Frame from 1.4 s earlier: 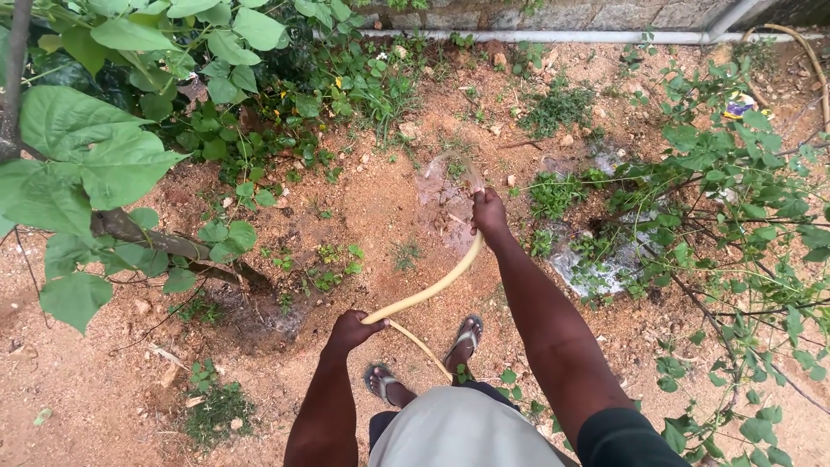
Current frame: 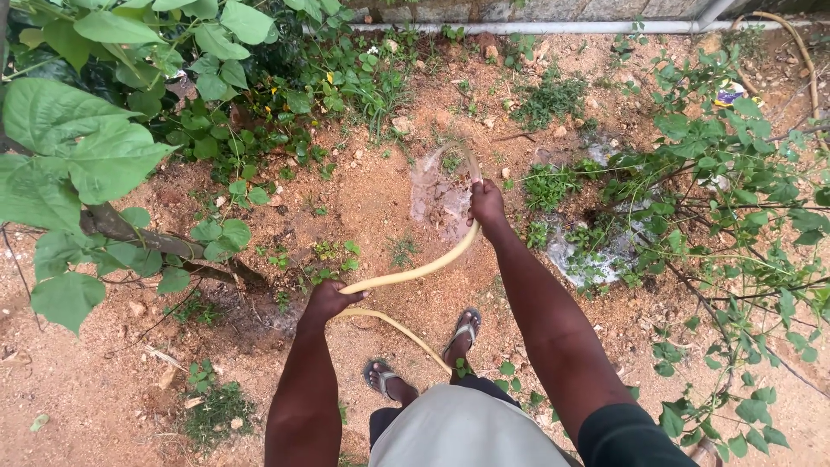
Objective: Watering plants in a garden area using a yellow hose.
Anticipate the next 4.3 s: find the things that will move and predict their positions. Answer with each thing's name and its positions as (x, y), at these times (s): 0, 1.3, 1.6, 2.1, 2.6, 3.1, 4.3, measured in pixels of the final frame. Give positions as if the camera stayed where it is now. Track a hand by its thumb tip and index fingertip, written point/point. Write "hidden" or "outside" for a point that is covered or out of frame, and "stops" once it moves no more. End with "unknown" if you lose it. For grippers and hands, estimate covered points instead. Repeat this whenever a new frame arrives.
yellow garden hose: (421, 271) (424, 273) (424, 273) (426, 274) (424, 278) (423, 276) (399, 278)
left hand: (366, 297)/(352, 299) (371, 299)/(356, 303) (372, 299)/(355, 303) (372, 301)/(358, 303) (371, 302)/(355, 305) (371, 303)/(354, 306) (358, 320)/(344, 328)
right hand: (476, 182)/(470, 190) (478, 182)/(473, 189) (479, 182)/(474, 189) (479, 183)/(475, 193) (480, 185)/(476, 191) (477, 183)/(472, 191) (422, 171)/(420, 180)

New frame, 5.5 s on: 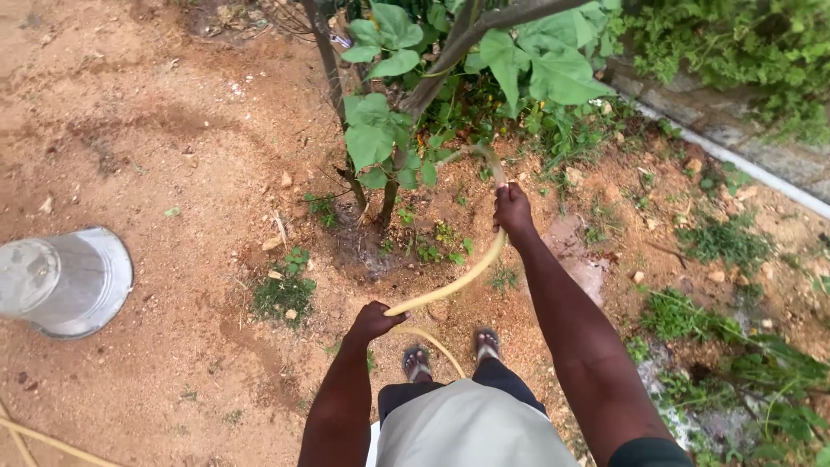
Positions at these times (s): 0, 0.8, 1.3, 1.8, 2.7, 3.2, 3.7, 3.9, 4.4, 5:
yellow garden hose: (453, 287) (483, 264) (495, 265) (499, 263) stops
left hand: (408, 318)/(393, 325) (430, 300)/(414, 302) (449, 306)/(426, 313) (454, 307)/(432, 314) stops
right hand: (500, 185)/(495, 196) (531, 167)/(525, 177) (538, 165)/(530, 175) (540, 163)/(535, 173) (551, 163)/(543, 175) stops

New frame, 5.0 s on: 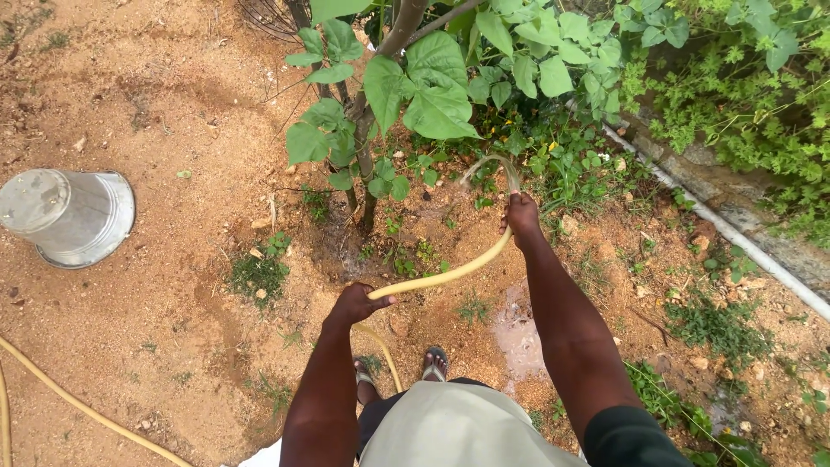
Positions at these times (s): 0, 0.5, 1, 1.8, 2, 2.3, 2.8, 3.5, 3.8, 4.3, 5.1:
yellow garden hose: (449, 275) (440, 268) (430, 256) (431, 260) (425, 265) (429, 264) (426, 262) (422, 286) (420, 297) (417, 343) (422, 362)
left hand: (395, 303)/(374, 310) (383, 288)/(366, 295) (363, 265)/(353, 271) (363, 263)/(353, 277) (351, 267)/(343, 280) (350, 266)/(337, 279) (357, 265)/(339, 280) (355, 288)/(344, 296) (353, 295)/(338, 306) (354, 326)/(332, 332) (359, 338)/(332, 348)
right hand: (514, 192)/(506, 200) (511, 192)/(503, 199) (507, 189)/(498, 198) (506, 191)/(494, 201) (498, 197)/(488, 206) (500, 197)/(489, 203) (502, 189)/(490, 201) (492, 212)/(479, 222) (491, 224)/(480, 231) (486, 276)/(480, 283) (493, 297)/(487, 306)

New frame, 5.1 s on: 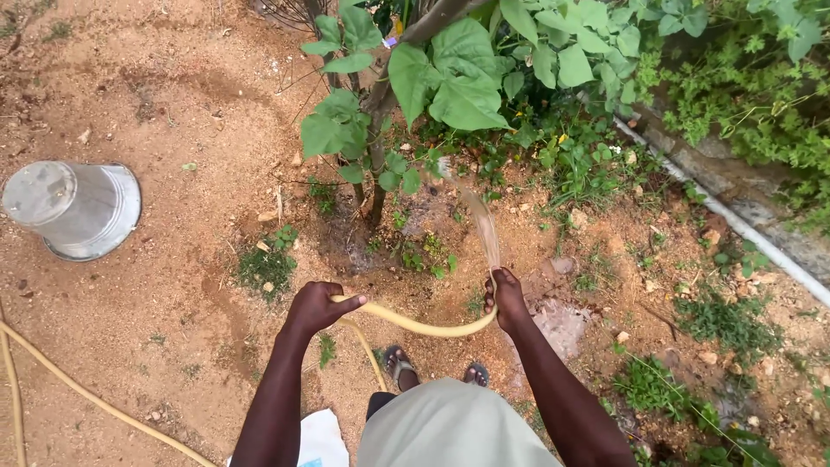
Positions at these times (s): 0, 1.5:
yellow garden hose: (425, 330) (441, 343)
left hand: (365, 304)/(338, 315) (379, 334)/(351, 344)

